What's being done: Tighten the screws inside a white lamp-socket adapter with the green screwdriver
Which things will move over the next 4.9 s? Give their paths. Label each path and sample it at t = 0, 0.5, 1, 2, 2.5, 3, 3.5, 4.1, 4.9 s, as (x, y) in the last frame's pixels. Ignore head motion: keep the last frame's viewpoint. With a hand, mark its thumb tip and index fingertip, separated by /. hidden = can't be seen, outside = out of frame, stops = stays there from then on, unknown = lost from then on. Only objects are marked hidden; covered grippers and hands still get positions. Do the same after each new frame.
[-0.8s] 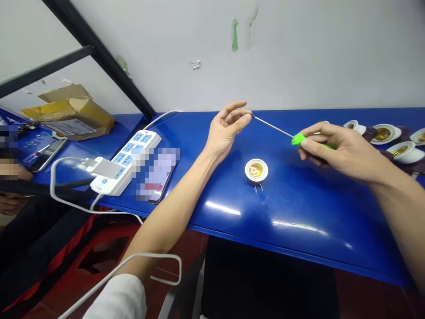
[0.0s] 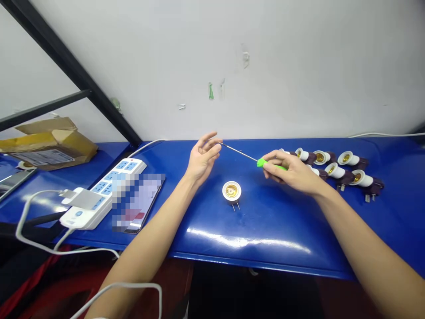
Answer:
green-handled screwdriver: (260, 162) (268, 155) (257, 164) (250, 176) (251, 175) (251, 176) (251, 176) (252, 176) (287, 162)
white lamp-socket adapter: (232, 192) (232, 192) (232, 192) (239, 194) stops
small metal screw: (222, 144) (232, 131) (233, 123) (224, 136) (228, 134) (228, 134) (228, 133) (228, 133) (246, 129)
left hand: (223, 146)/(216, 134) (215, 138)/(213, 130) (238, 207)/(236, 181) (240, 202)/(245, 180) (240, 202)/(245, 181) (238, 202)/(240, 198) (237, 202)/(241, 199) (239, 205)/(243, 193) (244, 204)/(244, 183)
right hand: (260, 166)/(261, 166) (268, 157)/(266, 158) (247, 191)/(250, 177) (235, 203)/(246, 185) (235, 202)/(242, 184) (235, 203)/(237, 185) (235, 203)/(237, 186) (236, 203)/(238, 185) (283, 179)/(286, 175)

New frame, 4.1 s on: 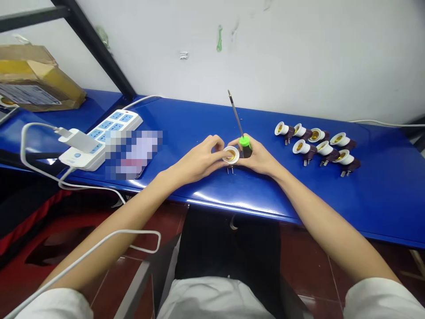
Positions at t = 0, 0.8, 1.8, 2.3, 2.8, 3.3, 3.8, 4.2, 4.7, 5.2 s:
green-handled screwdriver: (244, 141) (280, 131) (262, 144) (250, 153) (240, 157) (243, 156) stops
small metal screw: (228, 91) (248, 90) hidden hidden hidden hidden hidden hidden hidden hidden
left hand: (228, 164)/(234, 155) (233, 165)/(236, 148) (236, 165)/(238, 148) stops
right hand: (225, 163)/(230, 149) (272, 145)/(276, 143) unknown

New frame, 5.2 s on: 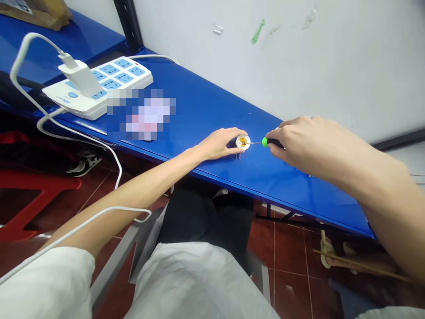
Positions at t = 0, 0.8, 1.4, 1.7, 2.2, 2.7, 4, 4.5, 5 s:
white lamp-socket adapter: (243, 143) (243, 142) (244, 142) (243, 142) (243, 142) hidden (238, 151) (238, 152) (238, 147)
right hand: (278, 143)/(286, 155) (277, 143)/(282, 157) (276, 150)/(277, 147) (284, 152)/(278, 151) (289, 148)/(280, 148) (291, 144)/(286, 155) unknown

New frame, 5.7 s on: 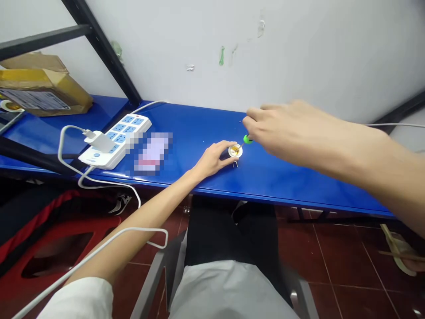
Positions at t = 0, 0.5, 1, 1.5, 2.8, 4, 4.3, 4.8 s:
right hand: (272, 133)/(257, 139) (269, 143)/(255, 145) (269, 139)/(256, 142) (262, 143)/(249, 144) (263, 142)/(251, 144) (265, 138)/(255, 143) (251, 131)/(254, 129) (261, 133)/(257, 133)

